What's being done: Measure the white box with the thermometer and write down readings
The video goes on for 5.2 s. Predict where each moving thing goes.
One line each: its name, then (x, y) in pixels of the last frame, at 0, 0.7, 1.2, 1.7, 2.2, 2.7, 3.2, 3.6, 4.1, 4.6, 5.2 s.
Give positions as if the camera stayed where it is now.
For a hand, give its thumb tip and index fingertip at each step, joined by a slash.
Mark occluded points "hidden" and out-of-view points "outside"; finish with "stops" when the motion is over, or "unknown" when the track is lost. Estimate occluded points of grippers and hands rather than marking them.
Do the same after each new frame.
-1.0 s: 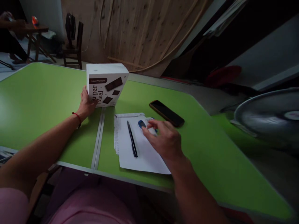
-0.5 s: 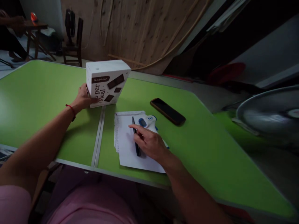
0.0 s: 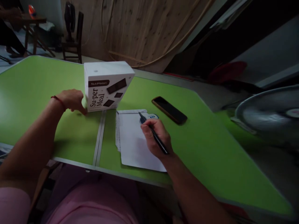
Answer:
black pen: (154, 133) (164, 125) (143, 122) (144, 125) (146, 128) (145, 128) (146, 128) (145, 127) (146, 127) stops
right hand: (140, 126)/(143, 126) (157, 113)/(139, 116) (127, 124)/(128, 124) unknown

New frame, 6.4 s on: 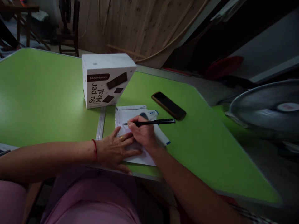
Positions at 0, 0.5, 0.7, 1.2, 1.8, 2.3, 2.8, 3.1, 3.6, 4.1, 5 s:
white Super Meal box: (106, 82) (106, 82) (106, 82) (103, 80) (120, 92) (119, 93) (119, 93) (119, 92) (119, 92) (119, 94) (113, 83)
black pen: (149, 123) (144, 130) (136, 133) stops
white and blue infrared thermometer: (153, 119) (153, 119) (153, 119) (155, 121) (194, 102) (151, 103) (145, 103) (143, 104) (142, 104) (169, 96) (156, 121)
left hand: (132, 175)/(141, 152) (144, 167)/(126, 152) (126, 104)/(117, 99) (98, 98)/(94, 82) (112, 102)/(110, 92) (114, 102)/(109, 91) (113, 102)/(109, 89) (113, 102)/(110, 90) (113, 103)/(110, 90) (113, 104)/(111, 91) (105, 97)/(96, 79)
right hand: (129, 122)/(129, 125) (137, 119)/(128, 116) (139, 120)/(127, 117) (142, 122)/(150, 127) (177, 103)/(169, 104) (140, 102)/(134, 107) (136, 103)/(130, 107) (136, 104)/(130, 107) (136, 103)/(133, 111) (166, 100)/(144, 98) (142, 125)/(151, 122)

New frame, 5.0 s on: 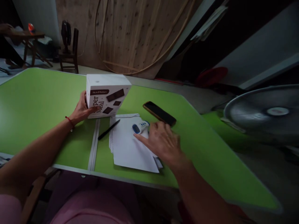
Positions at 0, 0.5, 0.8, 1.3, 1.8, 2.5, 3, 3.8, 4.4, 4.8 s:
black pen: (109, 130) (108, 132) (144, 123) (139, 129) (133, 132) (135, 131) (136, 132) (137, 132) (140, 131) (140, 131)
right hand: (135, 133)/(144, 130) (123, 127)/(117, 129) (127, 124)/(127, 123) (123, 131)/(122, 131) (121, 131)/(120, 133) (121, 131)/(121, 133) (121, 132)/(121, 133) (122, 131)/(122, 133) stops

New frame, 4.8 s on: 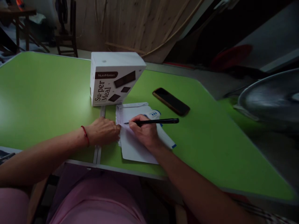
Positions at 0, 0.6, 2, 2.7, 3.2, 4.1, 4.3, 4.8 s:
black pen: (152, 121) (150, 123) (149, 136) stops
white and blue infrared thermometer: (156, 118) (156, 118) (155, 120) (164, 113) (175, 103) (213, 91) (204, 95) (152, 114)
left hand: (115, 134)/(113, 131) (115, 133)/(113, 131) (125, 155)/(129, 125) (126, 163)/(127, 122) (128, 160)/(132, 124) (135, 160)/(137, 130) (137, 160)/(139, 132) (136, 161)/(136, 129)
right hand: (130, 122)/(130, 124) (129, 122)/(128, 123) (147, 124)/(155, 124) (155, 111)/(158, 116) (166, 100)/(164, 106) (215, 85)/(189, 90) (197, 92)/(170, 97) (146, 111)/(150, 118)

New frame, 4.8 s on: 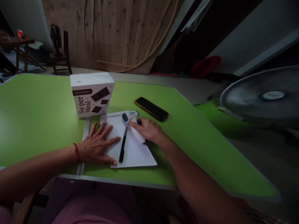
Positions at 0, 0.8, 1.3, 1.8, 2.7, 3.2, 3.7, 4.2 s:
black pen: (123, 145) (123, 145) (123, 145) (123, 145) (123, 145) (112, 155) (114, 156) (113, 150)
white and blue infrared thermometer: (134, 124) (131, 128) (129, 133) (129, 134) (132, 132) (129, 134) (127, 135) (121, 134)
stack of white paper sheets: (128, 141) (126, 146) (120, 153) (118, 153) stops
left hand: (119, 170)/(121, 139) (117, 166)/(116, 127) (117, 151)/(108, 121) (111, 144)/(107, 122) (112, 156)/(113, 130) (107, 148)/(118, 149) (106, 139)/(112, 141) (105, 132)/(112, 132)
right hand: (129, 121)/(134, 127) (127, 132)/(133, 124) (123, 138)/(129, 128) (125, 134)/(125, 116) (125, 128)/(126, 117) (121, 130)/(122, 119) (120, 129)/(122, 118) (122, 108)/(123, 115)

